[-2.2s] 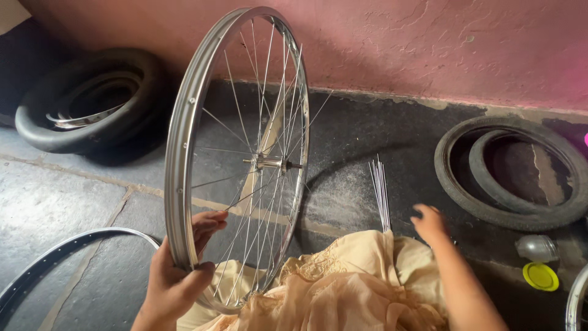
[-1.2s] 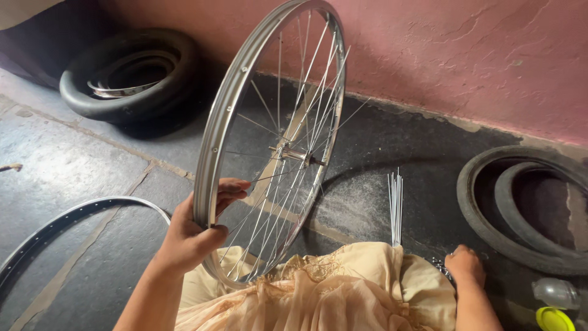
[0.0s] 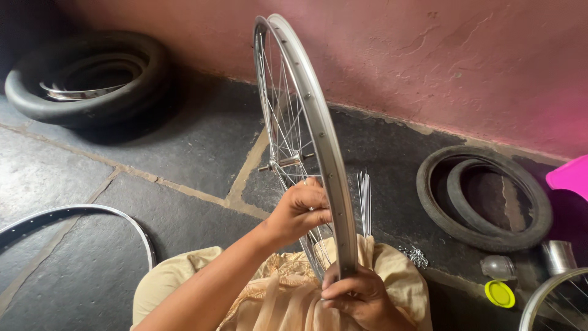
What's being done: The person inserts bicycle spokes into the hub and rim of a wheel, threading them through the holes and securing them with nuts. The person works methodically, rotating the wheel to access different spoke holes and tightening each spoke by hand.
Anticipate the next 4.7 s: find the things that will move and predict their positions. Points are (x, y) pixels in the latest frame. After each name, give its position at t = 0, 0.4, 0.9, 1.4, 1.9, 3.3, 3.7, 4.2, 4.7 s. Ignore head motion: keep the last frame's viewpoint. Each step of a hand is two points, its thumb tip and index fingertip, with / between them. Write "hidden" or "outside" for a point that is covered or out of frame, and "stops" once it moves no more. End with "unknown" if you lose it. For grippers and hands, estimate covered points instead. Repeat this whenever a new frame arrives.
small silver spoke nut: hidden hidden hidden (318, 307) (317, 297) (352, 220) hidden hidden hidden
left hand: (339, 220)/(345, 215) (334, 226)/(337, 227) (331, 233)/(333, 234) (333, 223)/(338, 225) (337, 215)/(338, 220) (328, 212)/(333, 215) (330, 209)/(338, 209) stops
right hand: (326, 306)/(327, 295) (327, 316)/(328, 308) (334, 321)/(330, 315) (327, 310)/(328, 303) (326, 307)/(324, 299) (353, 229)/(359, 219) (338, 216)/(344, 207) stops

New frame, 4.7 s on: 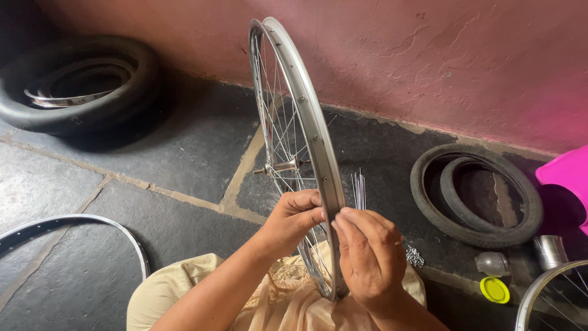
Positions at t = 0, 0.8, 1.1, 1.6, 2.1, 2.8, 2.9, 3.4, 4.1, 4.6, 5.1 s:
left hand: (327, 214)/(333, 215) (326, 212)/(332, 214) (326, 212)/(333, 212) (322, 216)/(331, 210) (326, 213)/(337, 210) (327, 210)/(339, 215) (324, 213)/(336, 214) (305, 213)/(308, 200) (291, 266)/(297, 269) (290, 245)/(294, 251) (211, 234)/(329, 213)
right hand: (334, 220)/(340, 212) (333, 219)/(337, 212) (334, 219)/(338, 212) (338, 234)/(334, 216) (346, 243)/(339, 219) (326, 277)/(356, 266) (325, 277)/(355, 267) (330, 272)/(367, 262) (341, 270)/(378, 259) (340, 270)/(376, 256) (344, 270)/(379, 251)

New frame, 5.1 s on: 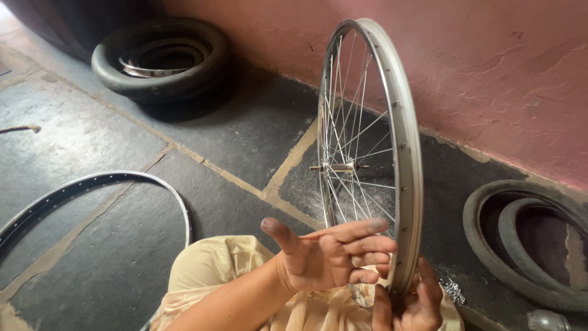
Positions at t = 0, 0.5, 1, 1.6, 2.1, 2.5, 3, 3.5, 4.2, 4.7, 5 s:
silver spoked bicycle wheel: (362, 165) (364, 164) (364, 164) (363, 165) (360, 163) (311, 151) (315, 145) (336, 156) (325, 149) (328, 155) (328, 158)
left hand: (262, 220)/(382, 225) (265, 234)/(389, 226) (305, 239)/(313, 250) (307, 240)/(312, 248) (350, 259)/(357, 203) (313, 227)/(300, 163) (243, 207)/(257, 155) (264, 221)/(288, 174) (271, 220)/(287, 170) (271, 236)/(286, 188) (268, 244)/(277, 200)
right hand: (381, 287)/(426, 277) (386, 284)/(429, 280) (384, 283)/(430, 277) (384, 283)/(427, 274) (370, 273)/(405, 260) (332, 275)/(349, 247) (361, 176)/(366, 171) (374, 145)/(378, 140) (336, 171)/(333, 146) (338, 153)/(347, 159) (334, 157)/(330, 155)

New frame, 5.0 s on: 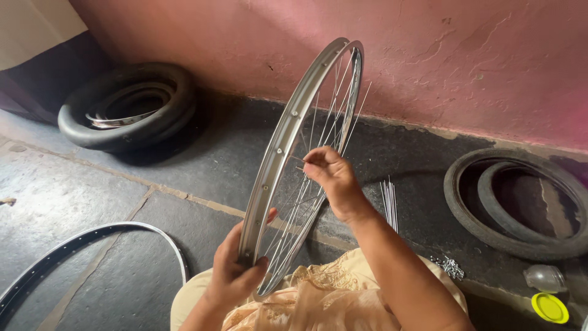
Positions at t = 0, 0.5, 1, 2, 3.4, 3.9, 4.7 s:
left hand: (262, 263)/(261, 219) (284, 245)/(256, 190) (261, 240)/(274, 199) (251, 232)/(263, 192) (303, 193)/(306, 163) (304, 199)/(309, 168) (309, 206)/(316, 172)
right hand: (307, 165)/(304, 164) (304, 173)/(302, 170) (308, 210)/(306, 197) (423, 251)/(425, 250) (383, 256)/(383, 253) (325, 256)/(323, 256) (329, 244)/(327, 231)

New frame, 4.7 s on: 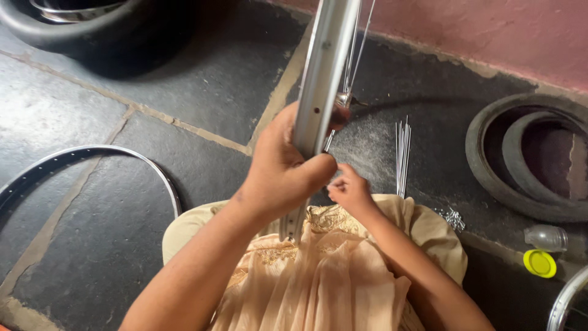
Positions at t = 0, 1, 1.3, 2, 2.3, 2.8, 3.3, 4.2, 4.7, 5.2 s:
silver spoked bicycle wheel: (326, 92) (352, 106) (357, 109) (350, 108) (351, 110) (349, 108) (347, 107) (343, 111) stops
small silver spoke nut: hidden (348, 259) (346, 272) (449, 204) hidden hidden hidden (387, 174) hidden hidden
left hand: (324, 156)/(340, 112) (387, 173)/(393, 169) (384, 183)/(386, 188) (383, 171)/(389, 172) (381, 170)/(390, 167) (385, 170)/(393, 169) (381, 170)/(389, 169) (383, 168)/(394, 171) (380, 169)/(392, 173) (374, 172)/(386, 172)
right hand: (330, 186)/(329, 172) (353, 266)/(353, 259) (350, 278)/(352, 271) (449, 211)/(465, 203) (404, 192)/(413, 183) (407, 183)/(416, 177) (400, 192)/(404, 179) (387, 229)/(409, 202) (362, 238)/(410, 217) (359, 237)/(405, 217)

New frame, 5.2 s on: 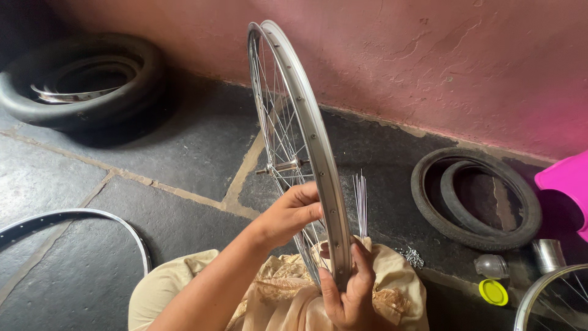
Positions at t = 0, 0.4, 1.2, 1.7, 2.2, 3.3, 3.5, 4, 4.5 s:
silver spoked bicycle wheel: (297, 162) (296, 162) (263, 152) (262, 150) (258, 148) (265, 158) (262, 158) (263, 157) (264, 164)
left hand: (325, 208)/(336, 209) (325, 207)/(335, 209) (234, 199)/(234, 167) (208, 202)/(213, 175) (199, 202)/(197, 180) (217, 228)/(230, 194) (215, 230)/(228, 197) (231, 244)/(219, 207) (220, 226)/(233, 181)
right hand: (324, 273)/(356, 246) (324, 273)/(355, 246) (285, 246)/(277, 224) (297, 178)/(299, 172) (285, 138)/(296, 119) (268, 154)/(275, 157) (262, 155)/(262, 152) (265, 159)/(263, 159) (278, 183)/(274, 174)

